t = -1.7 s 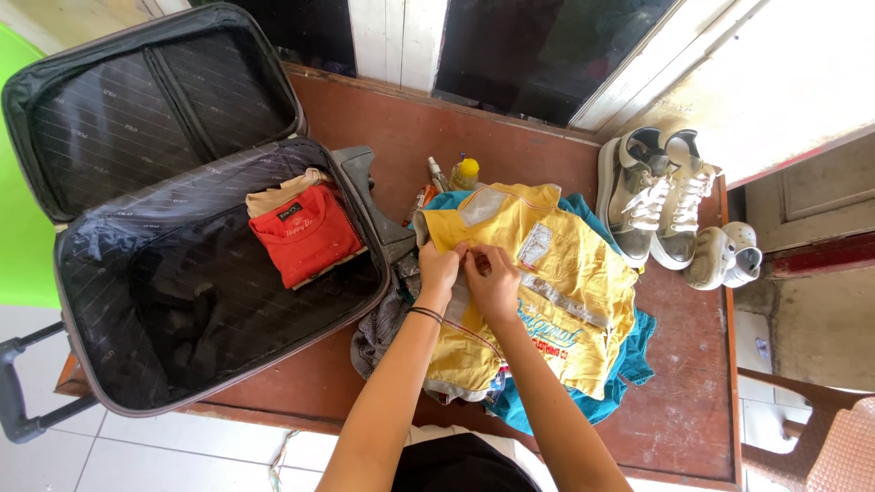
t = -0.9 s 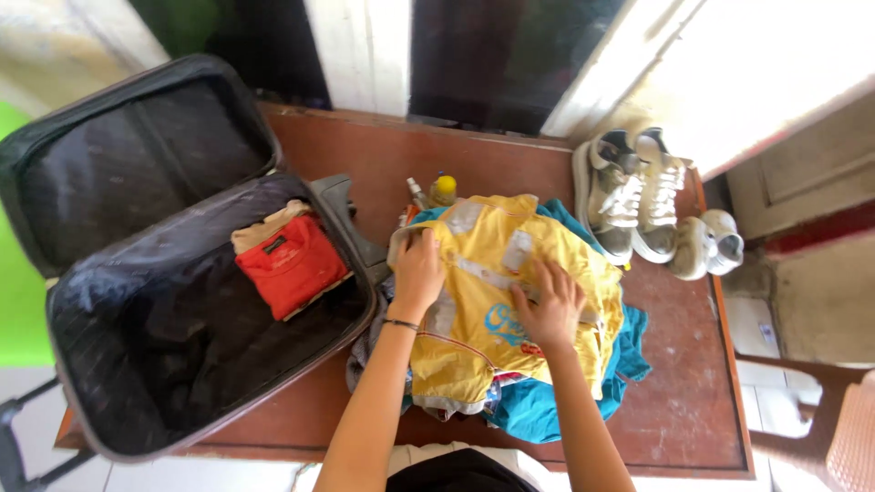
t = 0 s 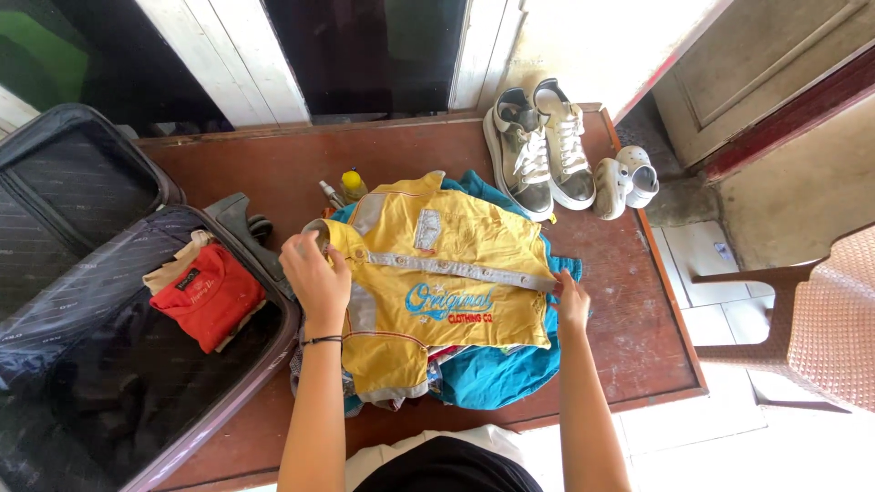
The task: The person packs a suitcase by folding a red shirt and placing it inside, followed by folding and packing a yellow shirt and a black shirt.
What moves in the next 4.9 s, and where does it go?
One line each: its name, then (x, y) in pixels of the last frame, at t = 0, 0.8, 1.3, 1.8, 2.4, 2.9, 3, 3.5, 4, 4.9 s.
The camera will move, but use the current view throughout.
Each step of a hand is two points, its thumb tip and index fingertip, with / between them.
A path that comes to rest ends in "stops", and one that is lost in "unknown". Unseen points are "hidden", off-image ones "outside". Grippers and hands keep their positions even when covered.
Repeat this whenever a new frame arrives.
yellow button-up shirt: (437, 277) (426, 283) (432, 283) (429, 277) (432, 95) (417, 241) (417, 243) (421, 258) stops
left hand: (332, 247)/(319, 235) (358, 204)/(356, 204) (370, 199)/(360, 209) (361, 181)/(363, 192) (297, 152)/(304, 158) (357, 304)/(334, 295) (351, 294)/(332, 296) (339, 301)/(328, 302) (335, 277)/(332, 274) (337, 271)/(333, 270)
right hand: (565, 271)/(554, 275) (526, 240)/(522, 242) (546, 212)/(545, 216) (543, 203)/(533, 214) (592, 170)/(582, 146) (534, 262)/(542, 241) (538, 257)/(536, 242) (562, 284)/(556, 279) (543, 251)/(539, 249) (540, 242)/(536, 251)

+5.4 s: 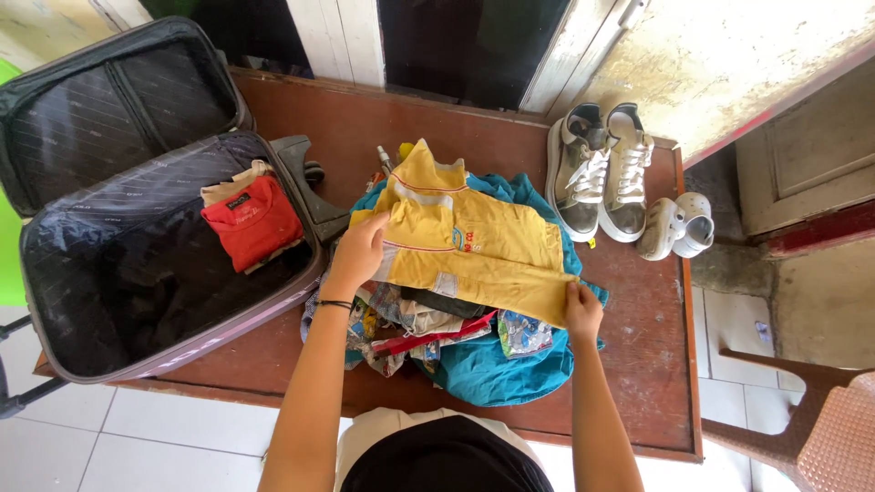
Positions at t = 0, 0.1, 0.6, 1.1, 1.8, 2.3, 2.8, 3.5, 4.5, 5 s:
yellow button-up shirt: (468, 246) (470, 247) (471, 253) (467, 264) (469, 262) (461, 260) (460, 257) (459, 265) stops
left hand: (387, 226)/(389, 211) (391, 222)/(389, 214) (385, 229)/(376, 235) (373, 266)/(368, 260) (470, 285)/(477, 254) (467, 293)/(467, 250) (457, 282)/(461, 246) (397, 293)/(378, 254) (390, 227)/(394, 231) (394, 253)/(385, 276)
right hand: (573, 281)/(570, 282) (580, 281)/(570, 284) (567, 282)/(566, 289) (579, 287)/(583, 294) (472, 276)/(478, 245) (530, 300)/(557, 284) (515, 282)/(543, 255) (518, 293)/(537, 267) (465, 242)/(455, 236) (464, 263)/(464, 281)

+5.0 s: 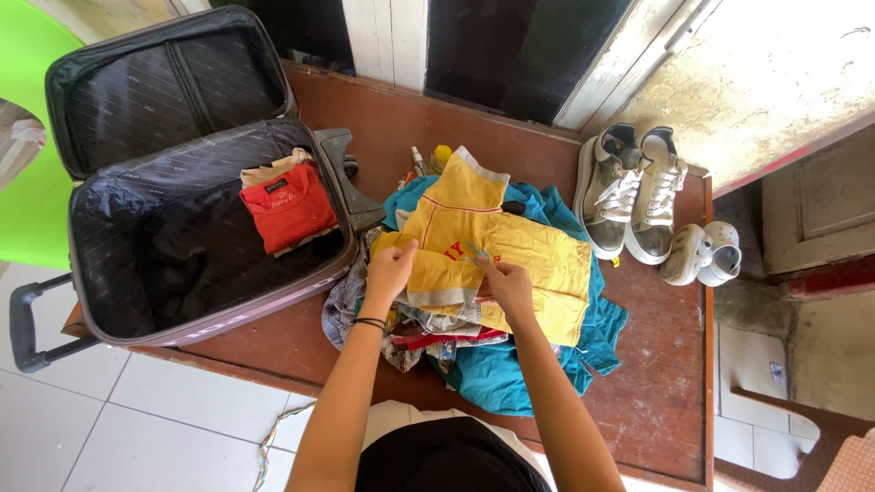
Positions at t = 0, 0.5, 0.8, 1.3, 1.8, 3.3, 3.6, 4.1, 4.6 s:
yellow button-up shirt: (481, 267) (474, 268) (474, 270) (476, 265) (471, 267) (482, 268) (483, 280) (477, 285) (475, 289)
left hand: (414, 244)/(403, 267) (401, 247)/(400, 253) (403, 247)/(396, 249) (439, 283)/(441, 249) (434, 286)/(430, 248) (422, 190)/(427, 194) (408, 251)/(418, 249) (408, 260)/(403, 268) (408, 247)/(402, 252)
right hand: (483, 259)/(481, 277) (478, 265)/(480, 268) (467, 271)/(473, 276) (444, 285)/(444, 259) (461, 297)/(476, 264) (571, 262)/(571, 250) (587, 302)/(587, 297) (580, 314)/(581, 305) (506, 275)/(512, 257)

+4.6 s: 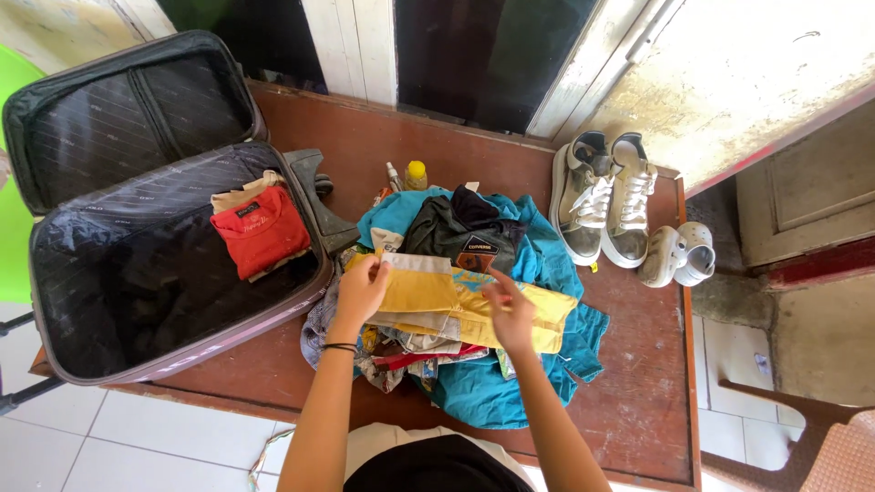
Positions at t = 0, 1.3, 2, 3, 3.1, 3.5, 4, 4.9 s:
left hand: (388, 265)/(382, 270) (437, 277)/(442, 247) (436, 279)/(443, 249) (417, 282)/(403, 246) (415, 279)/(400, 242) (422, 280)/(402, 241) (424, 277)/(404, 238) (508, 341)/(520, 309)
right hand: (488, 288)/(494, 270) (485, 308)/(497, 279) (544, 324)/(555, 316) (468, 290)/(485, 262) (464, 286)/(482, 258) (490, 289)/(513, 267) (524, 301)/(545, 285) (565, 315)/(560, 325)

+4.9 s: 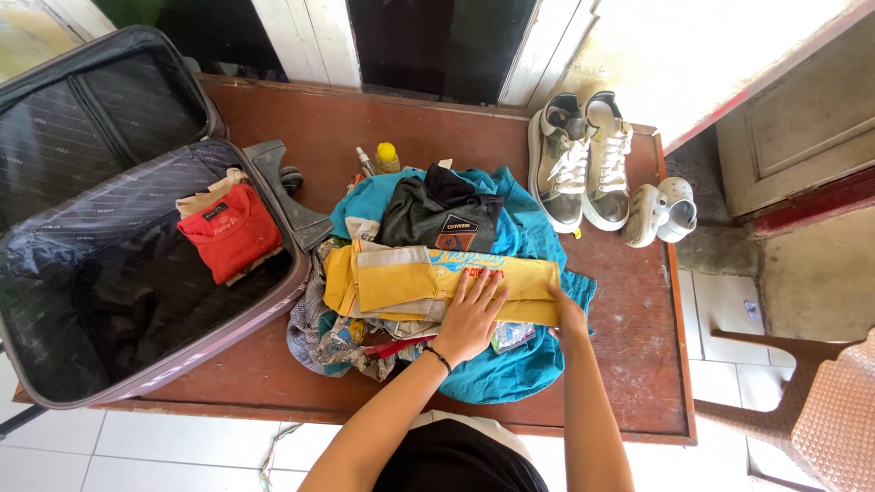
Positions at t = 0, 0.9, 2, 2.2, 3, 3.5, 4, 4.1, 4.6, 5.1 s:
yellow button-up shirt: (440, 284) (419, 280) (184, 251) (69, 298) (194, 289) (210, 281) (220, 286) (213, 284) (196, 280) (220, 273)
left hand: (497, 321)/(507, 287) (456, 281)/(443, 257) (127, 281)/(182, 237) (11, 339)/(41, 279) (213, 294)/(191, 283) (223, 270)/(196, 253) (223, 268)/(218, 269) (217, 267)/(205, 265) (197, 272)/(173, 241) (182, 290)/(165, 291)
right hand: (553, 289)/(550, 298) (511, 266)/(519, 268) (160, 349)/(134, 320) (96, 368)/(60, 344) (244, 260)/(252, 252) (244, 208)/(257, 211) (247, 228)/(259, 223) (240, 227)/(253, 209) (223, 226)/(234, 224) (242, 218)/(256, 211)

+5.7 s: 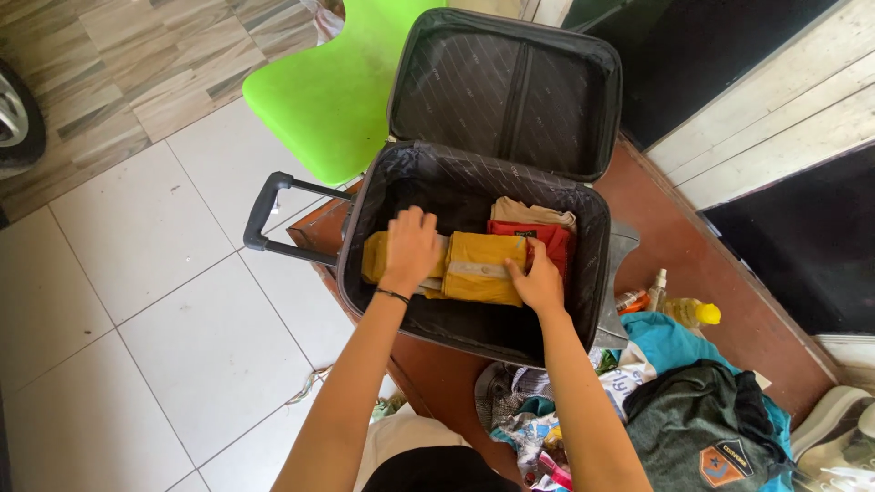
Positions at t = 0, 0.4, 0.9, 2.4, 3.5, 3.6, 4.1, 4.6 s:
yellow button-up shirt: (448, 265) (448, 269) (448, 266) (446, 265) (427, 266) (426, 267) (439, 251) (444, 256)
left hand: (433, 235)/(429, 219) (461, 276)/(445, 258) (460, 276)/(452, 253) (458, 256)/(456, 237) (416, 266)/(391, 235) (411, 263)/(386, 231) (406, 211)/(418, 238) (430, 258)/(429, 246)
right hand: (506, 261)/(530, 237) (503, 285)/(521, 247) (508, 282)/(527, 236) (507, 276)/(517, 253) (449, 280)/(448, 245) (443, 284)/(443, 247) (455, 273)/(454, 244) (484, 273)/(481, 259)

